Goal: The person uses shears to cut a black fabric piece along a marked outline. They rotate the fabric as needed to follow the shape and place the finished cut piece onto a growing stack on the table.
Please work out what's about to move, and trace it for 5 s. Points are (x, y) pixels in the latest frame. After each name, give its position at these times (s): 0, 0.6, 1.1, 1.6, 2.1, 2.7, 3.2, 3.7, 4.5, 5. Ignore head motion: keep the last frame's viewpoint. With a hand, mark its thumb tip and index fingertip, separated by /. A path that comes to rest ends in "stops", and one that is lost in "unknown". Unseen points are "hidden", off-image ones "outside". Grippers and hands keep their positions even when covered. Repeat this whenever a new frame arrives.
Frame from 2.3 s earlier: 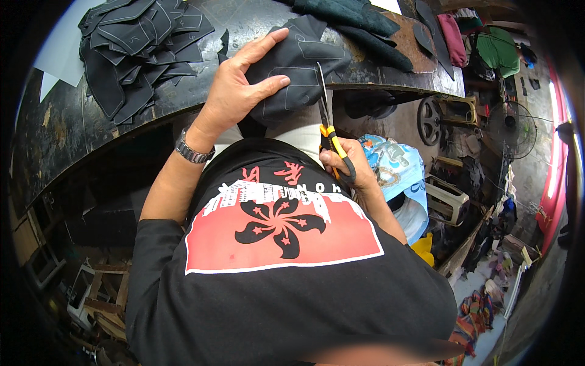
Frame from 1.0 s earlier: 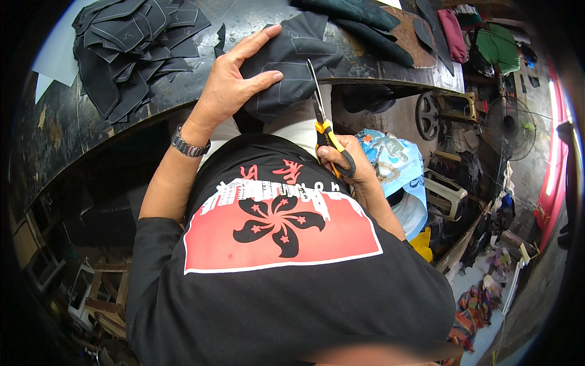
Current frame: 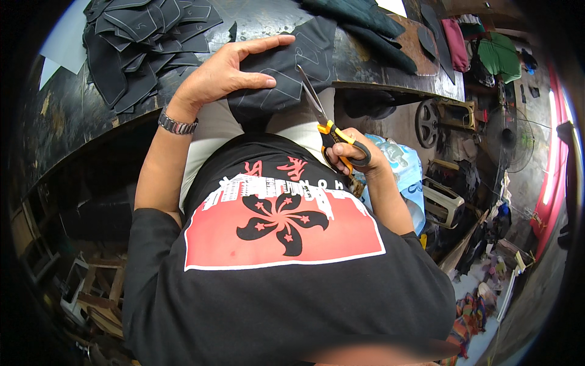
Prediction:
yellow and black shears: (327, 128) (286, 98) (288, 99) (283, 100) (282, 104) (283, 108) (281, 97) (281, 91) (289, 99) (289, 64)
black fabric piece with marked outline: (283, 73) (253, 42) (247, 60) (244, 62) (244, 63) (242, 61) (246, 64) (248, 67) (245, 73) (245, 30)
left hand: (274, 79)/(286, 39) (238, 60)/(224, 28) (227, 75)/(231, 44) (224, 78)/(227, 49) (221, 79)/(223, 47) (220, 78)/(224, 45) (226, 84)/(230, 49) (229, 86)/(236, 51) (222, 85)/(241, 51) (251, 62)/(261, 49)
right hand: (333, 148)/(335, 159) (277, 123)/(287, 132) (292, 122)/(297, 134) (286, 122)/(289, 132) (282, 128)/(289, 136) (281, 133)/(291, 140) (280, 121)/(289, 131) (281, 116)/(289, 128) (293, 122)/(306, 135) (269, 89)/(278, 98)

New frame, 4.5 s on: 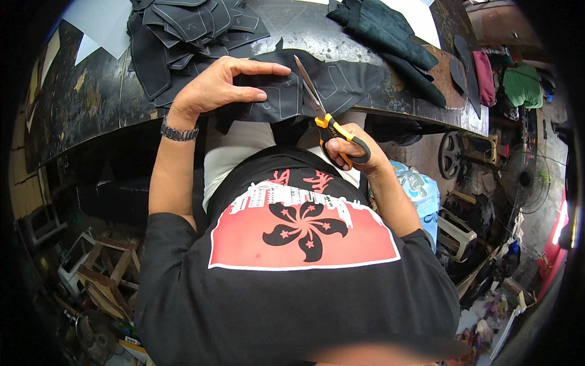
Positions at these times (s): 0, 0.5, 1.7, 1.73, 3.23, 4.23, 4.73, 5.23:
yellow and black shears: (324, 120) (329, 87) (331, 96) (331, 96) (336, 97) (319, 97) (318, 102) (316, 90)
black fabric piece with marked outline: (287, 90) (291, 48) (285, 41) (285, 41) (291, 38) (278, 40) stops
left hand: (264, 98)/(285, 68) (294, 80)/(304, 68) (282, 66)/(284, 59) (280, 68)/(283, 61) (282, 40)/(269, 19) (290, 56)/(278, 14) (289, 55)/(276, 13) (288, 61)/(276, 16)
right hand: (326, 142)/(336, 156) (308, 108)/(315, 118) (324, 117)/(327, 129) (324, 119)/(327, 131) (325, 119)/(330, 129) (314, 119)/(320, 135) (308, 124)/(321, 141) (309, 113)/(318, 130)

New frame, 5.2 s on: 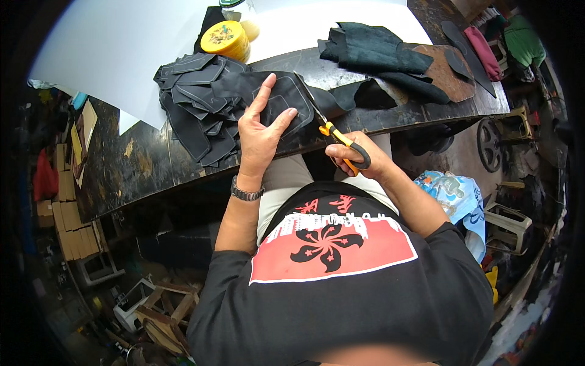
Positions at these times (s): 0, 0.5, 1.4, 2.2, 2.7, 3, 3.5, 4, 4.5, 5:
yellow and black shears: (327, 128) (326, 127) (326, 122) (331, 125) (339, 127) (341, 130) (338, 131) (340, 137) stops
black fabric piece with marked outline: (282, 99) (282, 99) (287, 107) (287, 110) (289, 113) (288, 114) (287, 123) (285, 127) stops
left hand: (296, 111)/(274, 77) (298, 115)/(277, 80) (302, 122)/(279, 86) (301, 126)/(282, 89) (300, 130)/(286, 92) (297, 127)/(287, 95) (299, 133)/(296, 107) (293, 139)/(297, 112) (288, 138)/(291, 117) (291, 140)/(294, 118)
right hand: (326, 150)/(340, 162) (323, 148)/(337, 161) (322, 143)/(337, 157) (330, 148)/(348, 158) (340, 151)/(359, 155) (342, 154)/(359, 158) (340, 150)/(352, 158) (344, 157)/(365, 166) stops

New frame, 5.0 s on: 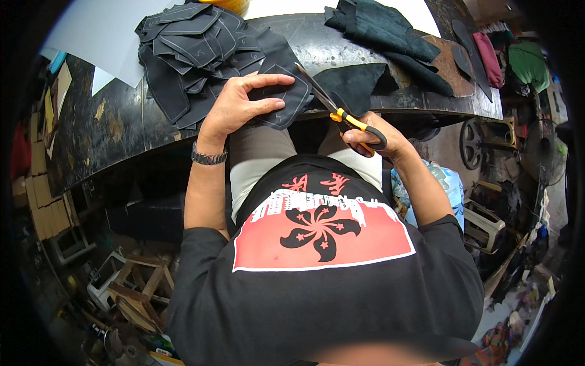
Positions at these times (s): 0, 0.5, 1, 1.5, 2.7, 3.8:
yellow and black shears: (337, 114) (338, 115) (337, 116) (330, 111) (312, 106) (305, 114)
black fabric piece with marked outline: (282, 92) (284, 95) (285, 99) (288, 106) (274, 102) (260, 59)
left hand: (283, 106)/(290, 82) (283, 110)/(292, 86) (284, 114)/(293, 91) (288, 120)/(297, 96) (274, 116)/(282, 98) (264, 59)/(255, 48)
right hand: (340, 136)/(359, 147) (341, 140)/(361, 148) (340, 142)/(360, 147) (331, 135)/(351, 142) (311, 131)/(325, 133) (296, 134)/(303, 145)

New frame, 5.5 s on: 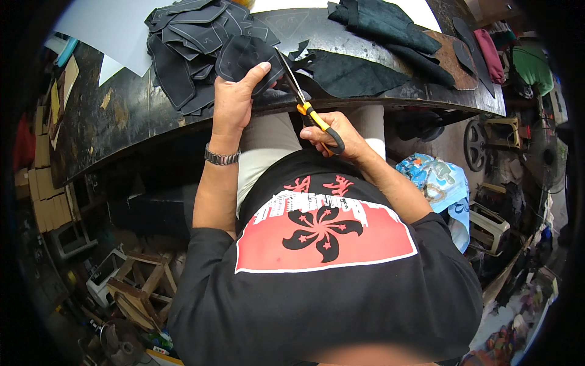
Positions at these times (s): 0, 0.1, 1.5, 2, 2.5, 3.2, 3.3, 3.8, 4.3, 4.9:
yellow and black shears: (305, 108) (305, 108) (317, 113) (325, 122) (321, 121) (321, 126) (321, 126) (320, 127) (317, 127) (311, 125)
black fabric piece with marked outline: (248, 60) (248, 61) (267, 60) (266, 61) (284, 76) (282, 77) (282, 76) (281, 80) (285, 88) (289, 94)
left hand: (267, 66)/(263, 56) (267, 65)/(263, 55) (275, 75)/(260, 48) (271, 76)/(265, 46) (281, 99)/(288, 61) (278, 100)/(283, 57) (278, 100)/(283, 57) (274, 97)/(284, 59) (275, 101)/(287, 62) (273, 106)/(292, 71)
right hand: (299, 133)/(309, 138) (299, 133)/(309, 138) (317, 133)/(327, 142) (328, 144)/(332, 148) (326, 144)/(331, 147) (325, 146)/(336, 151) (325, 148)/(337, 153) (324, 151)/(335, 153) (322, 151)/(332, 153) (322, 146)/(325, 151)

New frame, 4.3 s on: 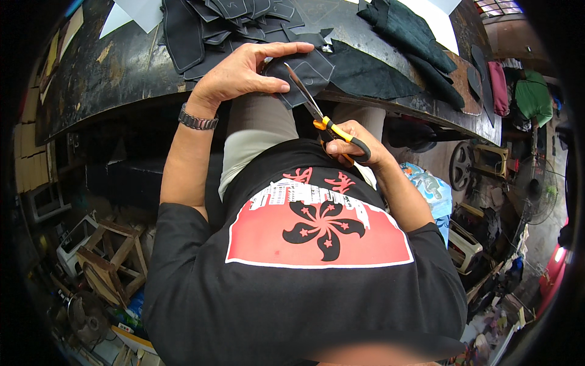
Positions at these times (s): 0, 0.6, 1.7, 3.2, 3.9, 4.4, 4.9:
yellow and black shears: (323, 123) (318, 119) (317, 114) (316, 109) (316, 114) (317, 111) (314, 106)
black fabric piece with marked outline: (302, 76) (305, 83) (303, 59) (312, 70) (312, 74) (311, 67) (312, 63)
left hand: (288, 87)/(310, 49) (285, 92)/(313, 60) (293, 70)/(296, 32) (301, 74)/(296, 39) (294, 80)/(311, 37) (298, 75)/(307, 31) (300, 67)/(299, 39)
right hand: (324, 148)/(332, 151) (327, 142)/(326, 149) (331, 124)/(325, 149) (310, 128)/(317, 145) (320, 132)/(321, 150) (327, 124)/(323, 144) (312, 123)/(314, 141)

